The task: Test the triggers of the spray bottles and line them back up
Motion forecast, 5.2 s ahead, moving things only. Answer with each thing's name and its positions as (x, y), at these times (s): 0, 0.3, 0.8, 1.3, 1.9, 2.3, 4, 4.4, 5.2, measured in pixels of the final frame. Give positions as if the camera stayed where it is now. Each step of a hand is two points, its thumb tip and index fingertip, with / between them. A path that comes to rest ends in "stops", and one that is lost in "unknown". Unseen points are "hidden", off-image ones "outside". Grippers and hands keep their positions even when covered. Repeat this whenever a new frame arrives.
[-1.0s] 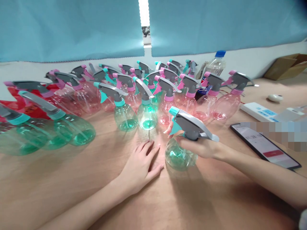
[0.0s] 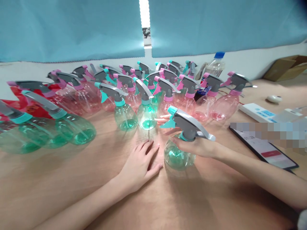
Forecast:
right hand: (170, 139)/(158, 120) (173, 141)/(157, 118) (173, 141)/(158, 118) (174, 140)/(158, 121) (177, 140)/(172, 136) (176, 139)/(179, 142) (174, 141)/(159, 119) (176, 142)/(157, 120) (177, 141)/(183, 147)

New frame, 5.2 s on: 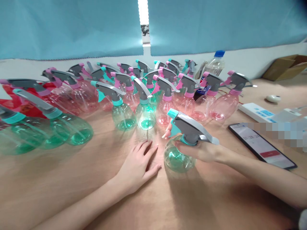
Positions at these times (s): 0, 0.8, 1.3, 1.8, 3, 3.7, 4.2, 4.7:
green spray bottle with grey and teal trigger: (184, 144) (183, 143) (184, 143) (184, 143) (183, 143) (183, 144) (182, 144) (175, 147)
left hand: (160, 165)/(158, 146) (160, 165)/(158, 146) (160, 165)/(158, 146) (160, 165)/(158, 146) (160, 165)/(159, 146) (159, 165)/(157, 146) (159, 164)/(158, 147) (167, 181)/(162, 146)
right hand: (176, 142)/(182, 148) (176, 144)/(156, 123) (174, 143)/(156, 124) (175, 143)/(162, 133) (175, 143)/(158, 132) (176, 142)/(161, 139) (172, 142)/(157, 122) (164, 145)/(151, 124)

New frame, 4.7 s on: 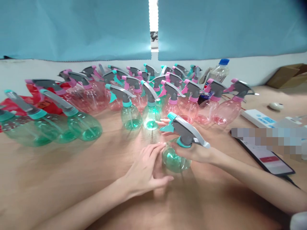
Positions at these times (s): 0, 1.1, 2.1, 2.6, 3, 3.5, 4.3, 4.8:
green spray bottle with grey and teal trigger: (180, 146) (106, 130) (106, 120) (106, 116) stops
green spray bottle with grey and teal trigger: (129, 111) (129, 111) (129, 111) (129, 111) (131, 113) (131, 113) (136, 136) (163, 157)
left hand: (170, 177)/(167, 145) (102, 154)/(92, 137) (99, 155)/(101, 147) (101, 155)/(103, 146) (104, 154)/(108, 146) (119, 145)/(122, 133) (129, 158)/(125, 141) (166, 184)/(156, 145)
right hand: (169, 144)/(159, 125) (100, 136)/(109, 123) (103, 124)/(107, 109) (131, 121)/(137, 114) (124, 120)/(135, 105) (127, 121)/(135, 109) (131, 148)/(140, 130) (158, 179)/(160, 149)

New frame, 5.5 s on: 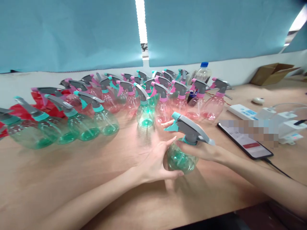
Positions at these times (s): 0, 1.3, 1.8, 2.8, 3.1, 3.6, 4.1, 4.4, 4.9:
green spray bottle with grey and teal trigger: (185, 147) hidden (174, 129) stops
left hand: (182, 176)/(179, 139) (159, 162)/(160, 145) (158, 160)/(160, 145) stops

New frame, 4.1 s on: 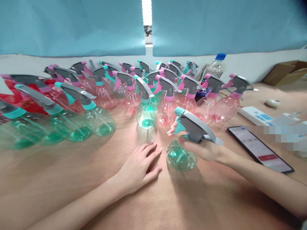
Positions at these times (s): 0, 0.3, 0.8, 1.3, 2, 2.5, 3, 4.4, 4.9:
right hand: (181, 139)/(176, 135) (181, 141)/(169, 127) (179, 141)/(165, 119) (179, 140)/(165, 117) (179, 140)/(166, 120) (182, 141)/(166, 128) (184, 141)/(179, 136) (179, 141)/(167, 120) (181, 142)/(166, 117)

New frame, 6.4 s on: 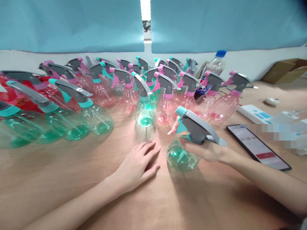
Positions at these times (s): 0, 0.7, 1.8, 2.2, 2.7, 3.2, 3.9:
right hand: (182, 140)/(178, 132) (180, 141)/(164, 116) (180, 141)/(164, 119) (180, 141)/(164, 120) (181, 141)/(168, 129) (180, 141)/(179, 130) (177, 139)/(163, 119)

